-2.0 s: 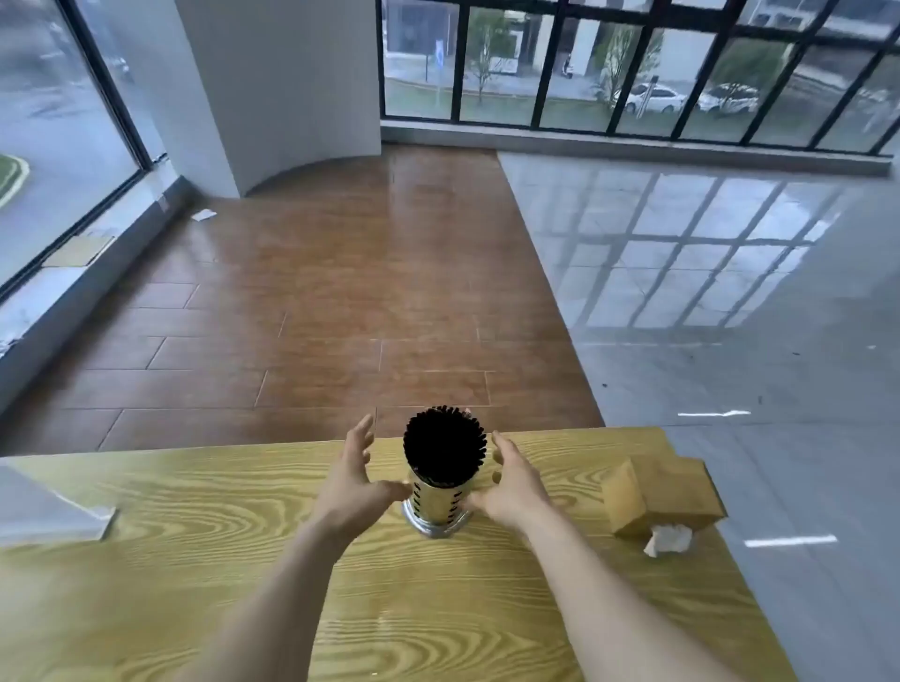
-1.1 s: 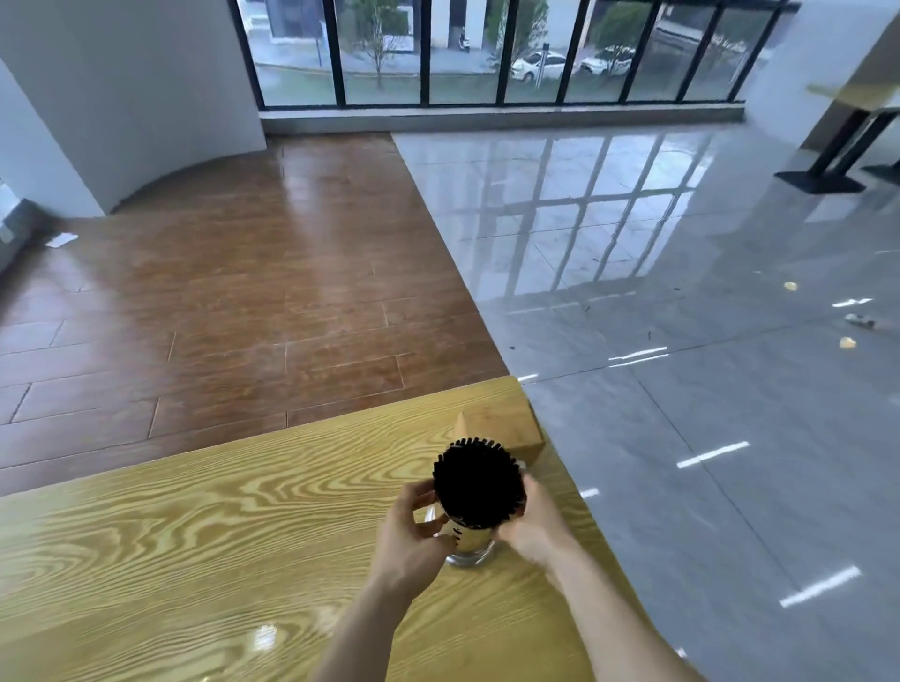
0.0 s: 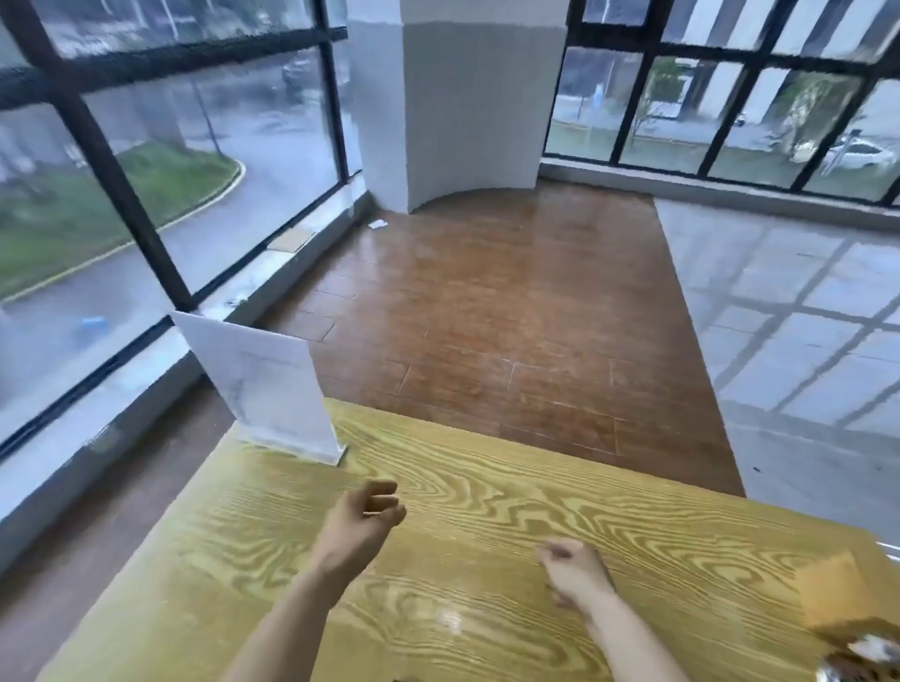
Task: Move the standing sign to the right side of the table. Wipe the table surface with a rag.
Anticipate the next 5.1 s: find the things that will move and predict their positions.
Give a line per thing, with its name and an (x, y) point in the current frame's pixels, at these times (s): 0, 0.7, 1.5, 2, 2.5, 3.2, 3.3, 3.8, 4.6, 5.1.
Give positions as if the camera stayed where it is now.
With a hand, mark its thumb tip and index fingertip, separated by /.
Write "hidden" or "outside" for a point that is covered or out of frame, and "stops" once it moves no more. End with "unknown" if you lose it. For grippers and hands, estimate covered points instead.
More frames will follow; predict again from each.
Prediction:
white acrylic standing sign: (263, 389) (289, 392) (565, 477) outside outside outside stops
left hand: (402, 512)/(402, 493) (209, 390)/(195, 343) (492, 499)/(503, 422) outside outside outside outside outside/(359, 664) outside/(413, 626) (434, 673)/(420, 613)
right hand: (534, 553)/(534, 549) (285, 416)/(323, 382) (628, 551)/(656, 511) outside outside outside outside outside outside outside

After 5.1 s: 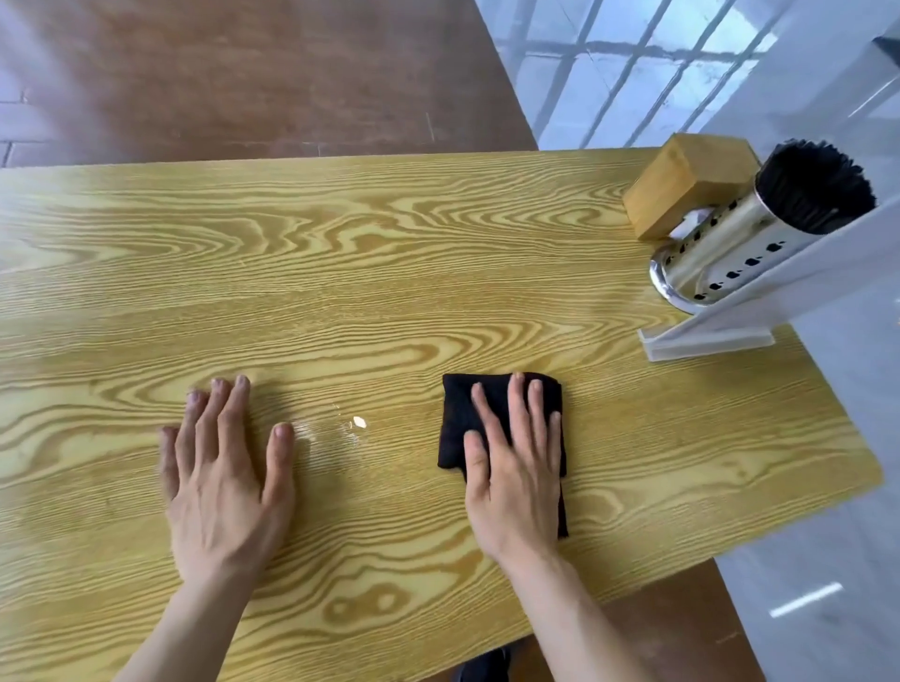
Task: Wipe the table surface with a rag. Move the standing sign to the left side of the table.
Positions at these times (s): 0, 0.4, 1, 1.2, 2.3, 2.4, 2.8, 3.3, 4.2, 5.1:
dark rag: (502, 433) (501, 456) (370, 361) (349, 399) (408, 494) (483, 470) (573, 437) (339, 534) (288, 654) hidden
left hand: (277, 427)/(237, 380) (285, 422)/(240, 378) (287, 422)/(239, 376) (278, 422)/(237, 376) (284, 425)/(236, 378) (276, 428)/(229, 381) (289, 424)/(242, 378) (207, 529)/(190, 464) (202, 654)/(211, 571) (858, 302)/(749, 232)
right hand: (479, 430)/(481, 384) (461, 464)/(484, 407) (341, 351)/(332, 322) (309, 415)/(313, 361) (370, 520)/(375, 452) (452, 490)/(463, 430) (536, 444)/(560, 397) (288, 568)/(301, 488) (313, 633)/(336, 525) outside

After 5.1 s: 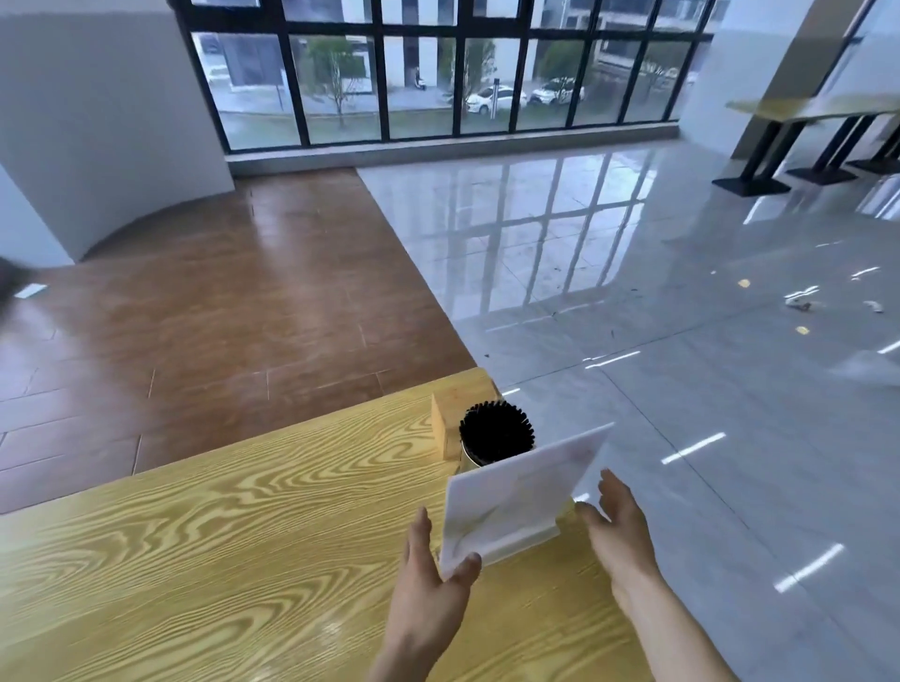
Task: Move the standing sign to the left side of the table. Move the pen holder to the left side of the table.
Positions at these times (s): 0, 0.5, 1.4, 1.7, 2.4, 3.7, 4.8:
perforated metal holder with black sticks: (492, 442) (492, 442) (492, 442) (492, 442) (492, 442) (492, 442) (491, 460)
white acrylic standing sign: (517, 498) (498, 507) outside outside outside outside outside
left hand: (474, 556)/(421, 502) (451, 584)/(423, 519) outside outside outside outside (496, 476)/(461, 432)
right hand: (581, 504)/(601, 469) (556, 516)/(552, 468) outside outside outside outside/(54, 524) (493, 481)/(527, 432)

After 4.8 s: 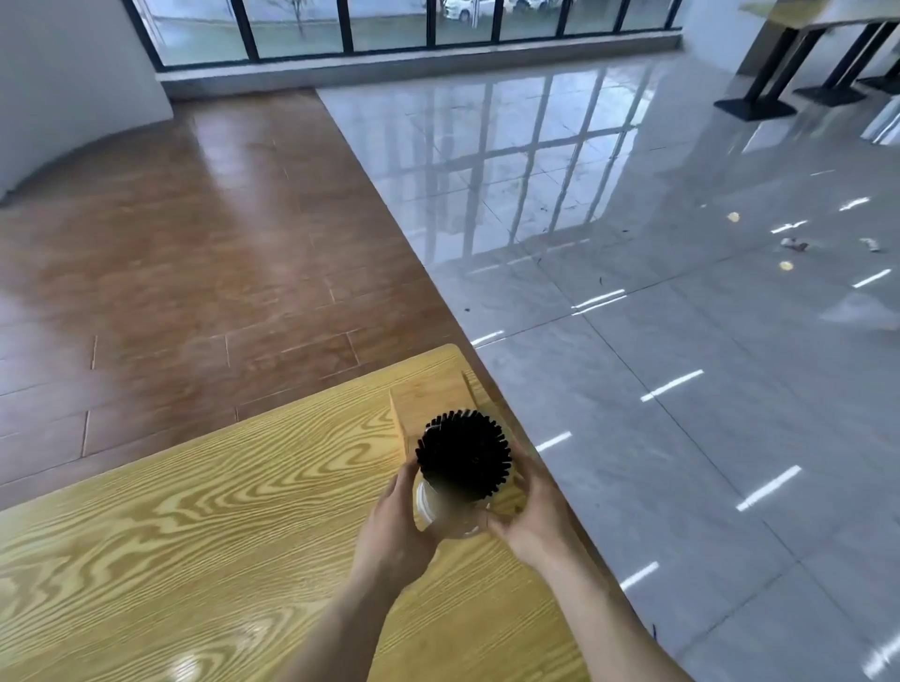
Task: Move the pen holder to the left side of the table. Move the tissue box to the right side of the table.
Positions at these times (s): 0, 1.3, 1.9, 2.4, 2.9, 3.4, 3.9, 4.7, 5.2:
perforated metal holder with black sticks: (460, 475) (92, 470) (122, 460) (147, 461) (157, 463) stops
wooden tissue box: (433, 408) (433, 408) (433, 408) (433, 408) (433, 408) (433, 408) (435, 408) (430, 380) (428, 373)
left hand: (462, 511)/(421, 449) (122, 500)/(81, 459) (128, 490)/(93, 451) (137, 497)/(93, 458) (263, 534)/(240, 514) (404, 454)/(380, 432) (418, 436)/(405, 412) (415, 402)/(397, 373) (418, 394)/(392, 359)
right hand: (459, 515)/(503, 443) (135, 506)/(161, 442) (148, 496)/(170, 438) (162, 501)/(193, 431) (318, 500)/(334, 473) (487, 440)/(492, 427) (469, 421)/(466, 390) (469, 381)/(459, 351) (463, 378)/(458, 347)

